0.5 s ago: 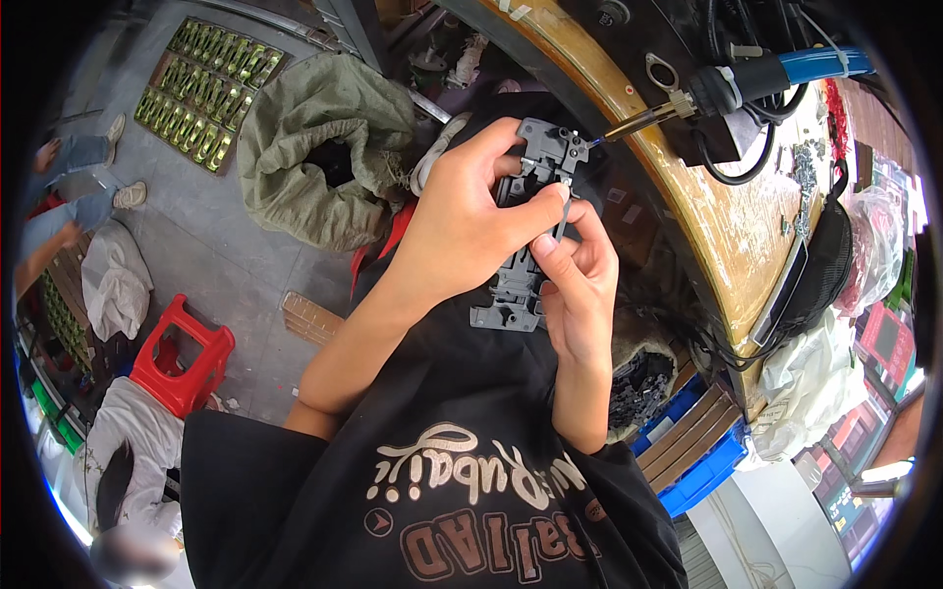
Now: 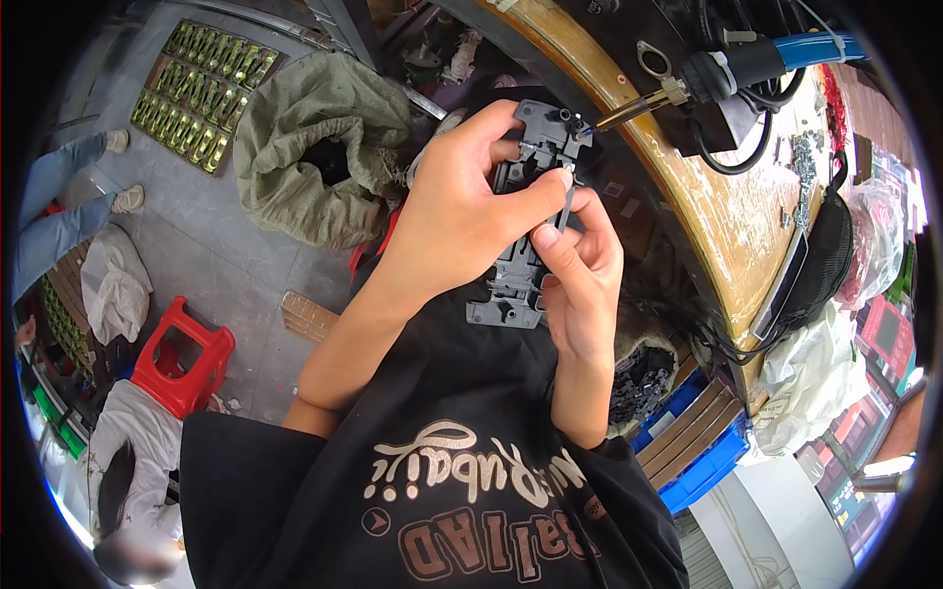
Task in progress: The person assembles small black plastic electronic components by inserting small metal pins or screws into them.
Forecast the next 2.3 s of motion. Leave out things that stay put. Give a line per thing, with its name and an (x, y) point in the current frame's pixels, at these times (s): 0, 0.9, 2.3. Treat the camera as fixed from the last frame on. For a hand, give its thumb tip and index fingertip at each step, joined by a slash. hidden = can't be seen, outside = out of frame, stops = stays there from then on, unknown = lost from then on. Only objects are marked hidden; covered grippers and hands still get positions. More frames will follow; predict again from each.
black plastic chassis: (525, 218) (526, 300) hidden
left hand: (561, 182)/(558, 135) (539, 282)/(535, 249) (479, 223)/(486, 215)
right hand: (542, 223)/(549, 206) (531, 307)/(527, 295) (777, 228)/(788, 216)

